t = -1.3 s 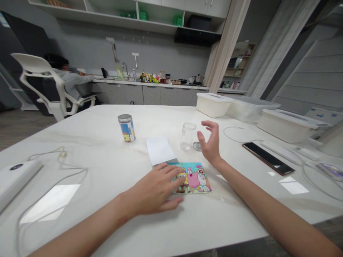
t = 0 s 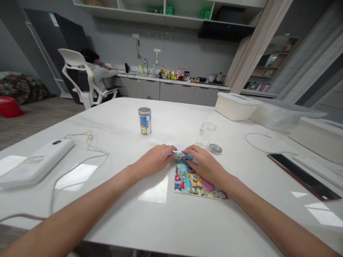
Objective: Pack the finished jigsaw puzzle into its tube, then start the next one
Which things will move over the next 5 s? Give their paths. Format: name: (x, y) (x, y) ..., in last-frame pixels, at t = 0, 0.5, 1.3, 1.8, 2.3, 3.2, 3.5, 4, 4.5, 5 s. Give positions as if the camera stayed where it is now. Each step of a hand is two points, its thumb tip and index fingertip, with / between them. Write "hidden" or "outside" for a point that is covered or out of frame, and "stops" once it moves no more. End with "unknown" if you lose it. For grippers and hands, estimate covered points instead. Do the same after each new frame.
puzzle picture sheet with white back: (180, 153) (180, 153) (180, 156) (180, 157) (179, 156) (180, 154) (182, 149) (180, 152) (182, 144) (191, 145)
left hand: (173, 156)/(176, 155) (173, 156)/(176, 152) (175, 162)/(174, 157) (176, 161)/(175, 158) (176, 159)/(176, 156) (173, 158)/(172, 155) (171, 152)/(173, 149) (169, 153)/(174, 150) (177, 153)/(178, 152) (181, 158)/(183, 146)
right hand: (188, 159)/(181, 155) (188, 159)/(182, 152) (187, 160)/(184, 156) (186, 161)/(183, 159) (184, 159)/(182, 156) (187, 156)/(184, 152) (189, 155)/(184, 146) (189, 159)/(181, 150) (186, 150)/(185, 143) (184, 151)/(185, 144)

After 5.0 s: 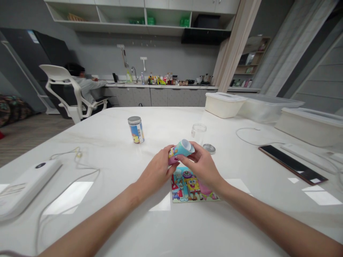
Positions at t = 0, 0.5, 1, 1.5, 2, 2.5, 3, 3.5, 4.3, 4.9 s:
puzzle picture sheet with white back: (181, 151) (181, 156) (210, 114) (198, 135) (197, 137) (195, 138) (197, 140) (199, 141) (197, 143) (197, 143)
left hand: (176, 163)/(177, 151) (174, 166)/(177, 162) (174, 166)/(175, 149) (175, 167)/(177, 150) (175, 167)/(177, 150) (176, 168)/(178, 152) (175, 168)/(177, 152) (175, 169)/(178, 155) (177, 180)/(176, 167) (173, 175)/(176, 167)
right hand: (177, 157)/(178, 149) (175, 159)/(174, 148) (206, 111)/(211, 105) (196, 128)/(196, 124) (199, 134)/(194, 129) (196, 131)/(196, 136) (193, 134)/(199, 135) (200, 143)/(202, 131) (202, 142)/(204, 126) (180, 177)/(174, 169)

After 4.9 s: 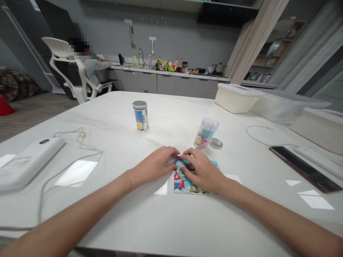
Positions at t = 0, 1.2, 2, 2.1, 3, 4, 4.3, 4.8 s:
left hand: (176, 165)/(179, 158) (173, 159)/(173, 156) (176, 167)/(175, 164) (177, 165)/(175, 164) (178, 160)/(177, 164) (181, 159)/(180, 161) (176, 156)/(175, 159) (186, 160)/(185, 161)
right hand: (182, 168)/(177, 160) (183, 169)/(179, 159) (184, 169)/(184, 160) (186, 165)/(184, 160) (187, 163)/(183, 160) (186, 162)/(186, 157) (185, 160)/(188, 157) (185, 159)/(189, 153)

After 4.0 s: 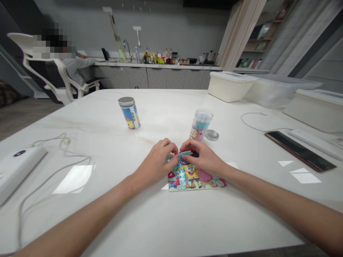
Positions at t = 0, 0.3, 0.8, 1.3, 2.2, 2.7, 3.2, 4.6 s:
left hand: (176, 155)/(176, 158) (171, 153)/(171, 156) (182, 156)/(181, 157) (179, 157)/(180, 159) (173, 152)/(173, 155) (170, 152)/(170, 151) (181, 160)/(181, 158) (174, 160)/(172, 160)
right hand: (182, 158)/(181, 153) (181, 156)/(183, 152) (181, 155)/(184, 148) (181, 157)/(182, 153) (182, 152)/(185, 146) (185, 150)/(183, 151) (188, 160)/(187, 159) (183, 163)/(183, 160)

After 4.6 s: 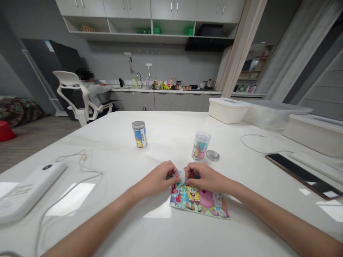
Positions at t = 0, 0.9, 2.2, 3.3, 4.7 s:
left hand: (178, 179)/(176, 179) (179, 180)/(177, 177) (180, 190)/(178, 185) (180, 192)/(177, 195) (173, 172)/(174, 173)
right hand: (187, 183)/(187, 179) (182, 187)/(182, 184) (187, 185)/(186, 181) (186, 178)/(180, 183) (191, 169)/(188, 168)

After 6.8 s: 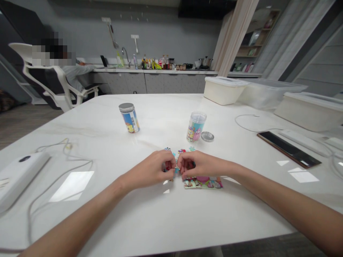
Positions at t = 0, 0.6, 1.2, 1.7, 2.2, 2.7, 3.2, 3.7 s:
left hand: (174, 171)/(173, 174) (168, 173)/(166, 173) (175, 176)/(174, 173) (175, 163)/(174, 168) (165, 154)/(158, 162) (174, 186)/(178, 185) (178, 172)/(176, 177) (174, 170)/(174, 173)
right hand: (182, 179)/(180, 172) (179, 162)/(180, 165) (187, 174)/(188, 174) (184, 165)/(178, 162) (186, 164)/(182, 166) (191, 183)/(188, 181) (185, 174)/(184, 169) (192, 172)/(191, 168)

